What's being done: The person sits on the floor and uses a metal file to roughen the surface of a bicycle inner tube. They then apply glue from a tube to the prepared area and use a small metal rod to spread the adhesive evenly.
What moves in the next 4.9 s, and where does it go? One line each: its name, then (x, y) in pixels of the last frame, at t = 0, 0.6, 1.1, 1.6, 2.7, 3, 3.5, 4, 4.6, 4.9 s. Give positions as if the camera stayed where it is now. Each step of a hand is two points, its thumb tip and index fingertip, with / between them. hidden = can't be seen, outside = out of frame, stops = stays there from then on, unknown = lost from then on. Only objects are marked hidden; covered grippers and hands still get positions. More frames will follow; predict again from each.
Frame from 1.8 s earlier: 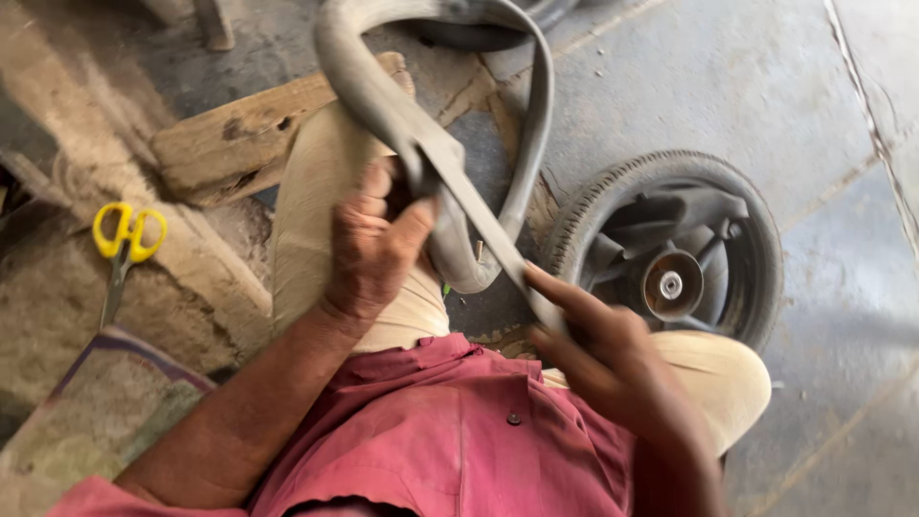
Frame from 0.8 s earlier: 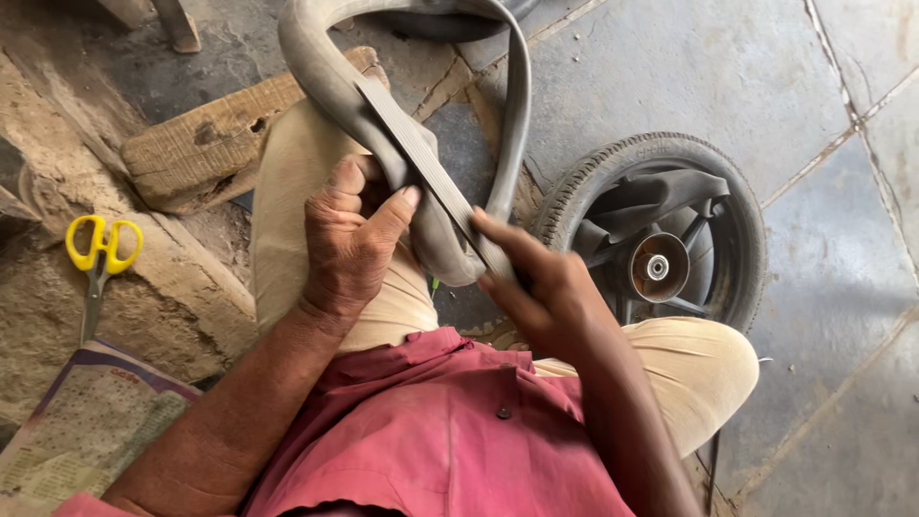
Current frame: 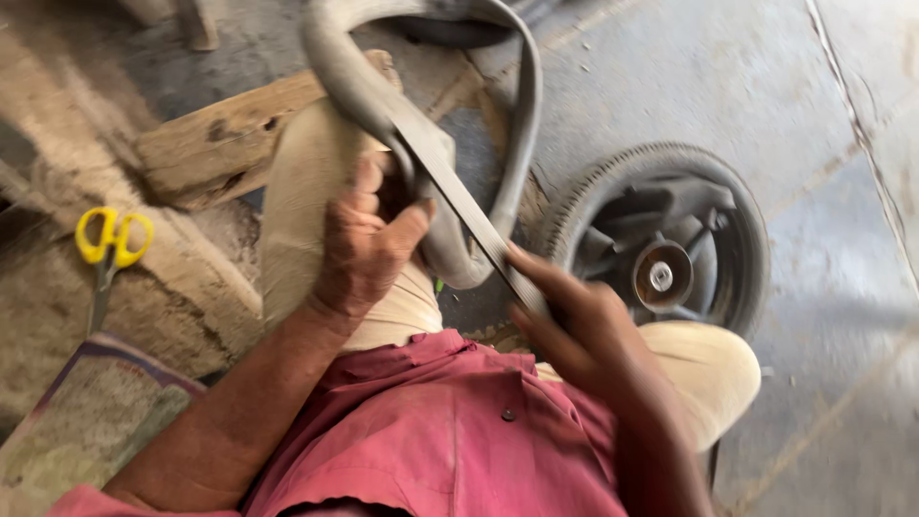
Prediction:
flat metal file: (468, 213) (437, 167) (457, 183) (477, 202) (437, 177) (464, 212) (463, 232) (449, 216) (417, 160) (452, 220)
grey patched inner tube: (416, 149) (398, 149) (393, 151) (400, 154) (379, 160) (381, 162) (386, 159) (378, 159) (373, 165) (381, 162)
left hand: (430, 205)/(422, 165) (417, 201)/(418, 176) (409, 200)/(410, 179) (408, 200)/(412, 185) (400, 206)/(407, 189) (396, 208)/(403, 185) (398, 206)/(402, 192) (394, 204)/(400, 184) (389, 208)/(388, 184) (399, 207)/(395, 204)
right hand: (521, 318)/(515, 250) (502, 285)/(500, 221) (513, 296)/(511, 231) (524, 308)/(518, 245) (488, 289)/(486, 226) (503, 308)/(498, 239) (502, 305)/(495, 244) (494, 306)/(486, 241) (478, 270)/(476, 208) (499, 311)/(494, 247)

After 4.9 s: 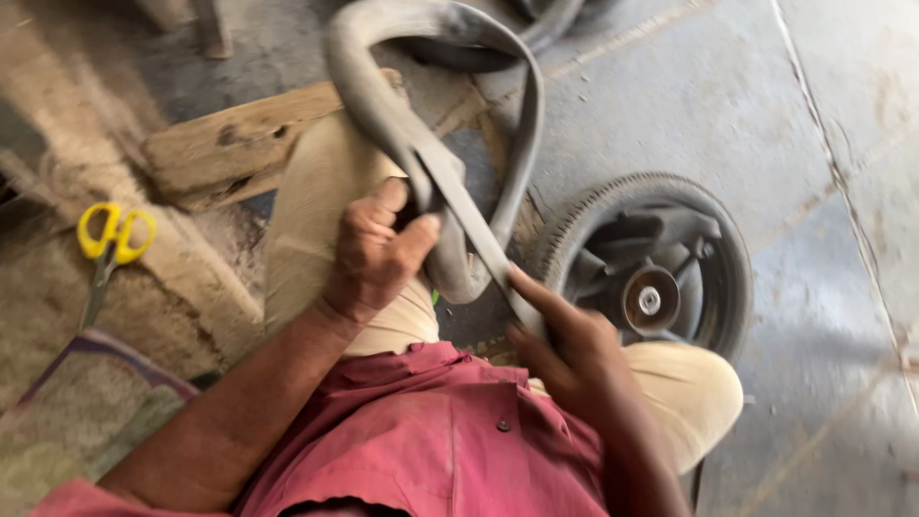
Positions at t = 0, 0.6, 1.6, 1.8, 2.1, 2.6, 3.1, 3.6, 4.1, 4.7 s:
flat metal file: (478, 233) (462, 177) (484, 146) (506, 173) (442, 149) outside outside outside stops
left hand: (432, 216)/(429, 213) (426, 209)/(426, 196) (398, 219)/(400, 192) (364, 203)/(362, 179) (413, 243)/(405, 213) outside/(11, 209) outside outside (5, 183)/outside (16, 183)/outside
right hand: (518, 324)/(518, 262) (508, 280)/(511, 222) (519, 267)/(526, 209) (526, 273)/(541, 215) (484, 287)/(492, 225) (427, 326)/(401, 261) (606, 253)/(612, 212) (604, 269)/(602, 231) (623, 299)/(618, 260) (606, 301)/(601, 260)

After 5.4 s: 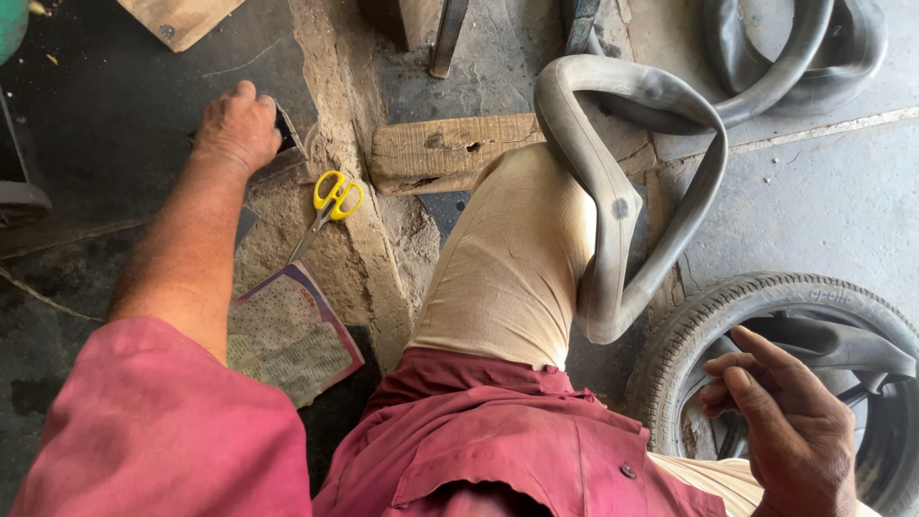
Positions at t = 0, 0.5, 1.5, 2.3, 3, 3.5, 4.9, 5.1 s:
red and yellow glue tube: (231, 108) (199, 88) (733, 239) (726, 232) (722, 233) (715, 231) (676, 233) (665, 232)
left hand: (279, 133)/(261, 110) (211, 94)/(194, 88) (655, 235)/(663, 200) (615, 230)/(609, 208) (631, 226)/(620, 215) (627, 226)/(615, 216) (610, 210)/(578, 234) (605, 206)/(583, 235)
right hand: (742, 378)/(741, 336) (744, 376)/(743, 335) (747, 263)/(727, 226) (728, 252)/(720, 233) (730, 246)/(724, 229) (728, 245)/(720, 227) (710, 247)/(702, 231) (713, 244)/(705, 231)

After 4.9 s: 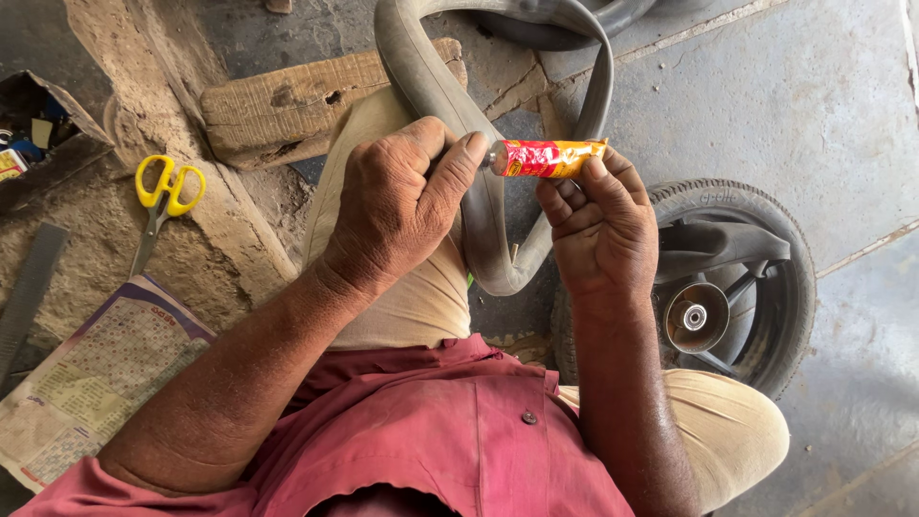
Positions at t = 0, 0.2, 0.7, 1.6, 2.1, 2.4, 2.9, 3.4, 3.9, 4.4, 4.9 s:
red and yellow glue tube: (547, 158) (549, 156) (582, 148) (601, 172) (582, 161) (580, 158) (587, 169) (578, 179) (573, 188) stops
left hand: (480, 139)/(453, 173) (473, 135)/(459, 173) (408, 104)/(412, 142) (464, 208)/(477, 195) (482, 229)/(477, 150) (499, 240)/(496, 151) (497, 211)/(491, 183) (496, 209)/(484, 195) (495, 218)/(488, 203) (490, 212)/(489, 195) (496, 219)/(488, 202)
right hand: (601, 165)/(593, 148) (604, 162)/(596, 148) (636, 155)/(632, 135) (639, 166)/(611, 146) (638, 161)/(624, 147) (633, 164)/(619, 153) (633, 172)/(618, 157) (638, 181)/(619, 156) (625, 180)/(596, 158) stops

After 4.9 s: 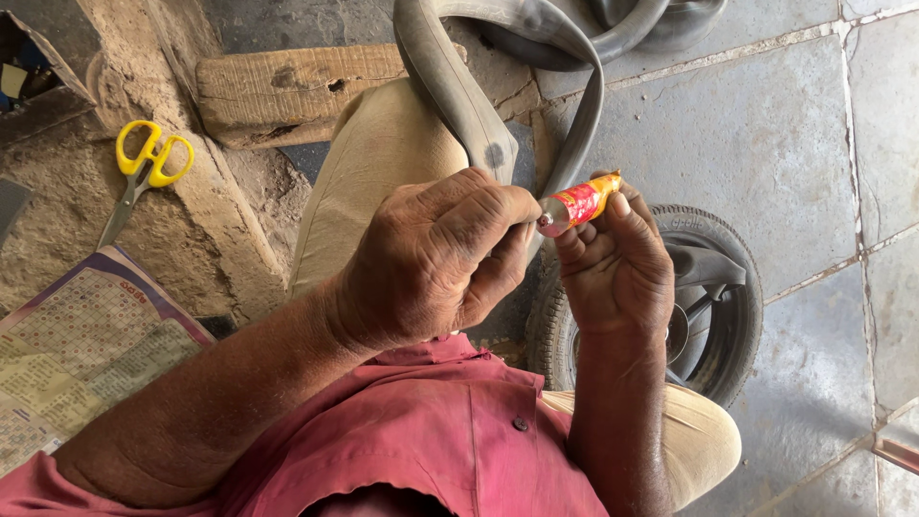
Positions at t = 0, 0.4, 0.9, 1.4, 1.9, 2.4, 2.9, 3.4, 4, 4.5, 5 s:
red and yellow glue tube: (579, 204) (577, 204) (595, 182) (588, 139) (586, 133) (582, 131) (578, 131) (573, 128) (589, 128) (581, 125) (574, 126)
left hand: (532, 225)/(532, 208) (521, 220)/(519, 213) (392, 102)/(395, 116) (306, 125)/(285, 118) (302, 125)/(288, 123) (310, 129)/(301, 127) (318, 124)/(313, 130) (312, 126)/(297, 105) (317, 112)/(316, 109) (317, 114)/(309, 106) (322, 111)/(314, 102)
right hand: (626, 202)/(602, 179) (626, 203)/(607, 182) (647, 192)/(639, 170) (639, 138)/(653, 116) (631, 130)/(651, 108) (622, 126)/(644, 108) (621, 122)/(643, 103) (619, 120)/(638, 97) (623, 120)/(640, 98) (619, 117)/(641, 94) (615, 118)/(634, 95)

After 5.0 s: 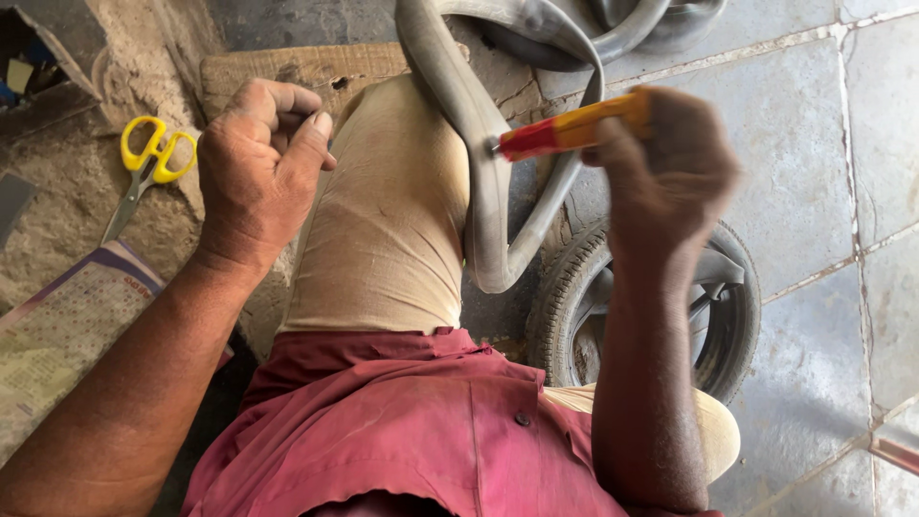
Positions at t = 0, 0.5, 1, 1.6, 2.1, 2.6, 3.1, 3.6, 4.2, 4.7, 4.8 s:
red and yellow glue tube: (572, 129) (592, 187) (609, 255) (585, 236) (584, 234) (597, 240) (587, 233) (579, 230) (614, 222) (585, 141) (579, 138)
small black glue cap: hidden hidden (517, 240) (548, 244) (542, 240) (517, 222) (511, 214) (471, 192) (428, 170) (415, 183) (414, 182)
left hand: (321, 116)/(313, 107) (369, 148)/(373, 134) (491, 264)/(500, 233) (530, 271)/(536, 230) (534, 260)/(540, 225) (516, 239)/(517, 216) (509, 223)/(502, 212) (515, 220)/(520, 214) (410, 165)/(421, 169) (400, 179)/(406, 180) (400, 178)/(406, 179)
right hand: (612, 121)/(630, 99) (627, 186)/(608, 150) (626, 241)/(571, 181) (638, 236)/(626, 184) (647, 243)/(644, 188) (664, 266)/(682, 219) (643, 259)/(656, 211) (641, 240)/(628, 189) (660, 225)/(652, 171) (634, 136)/(639, 119) (628, 131)/(636, 114)

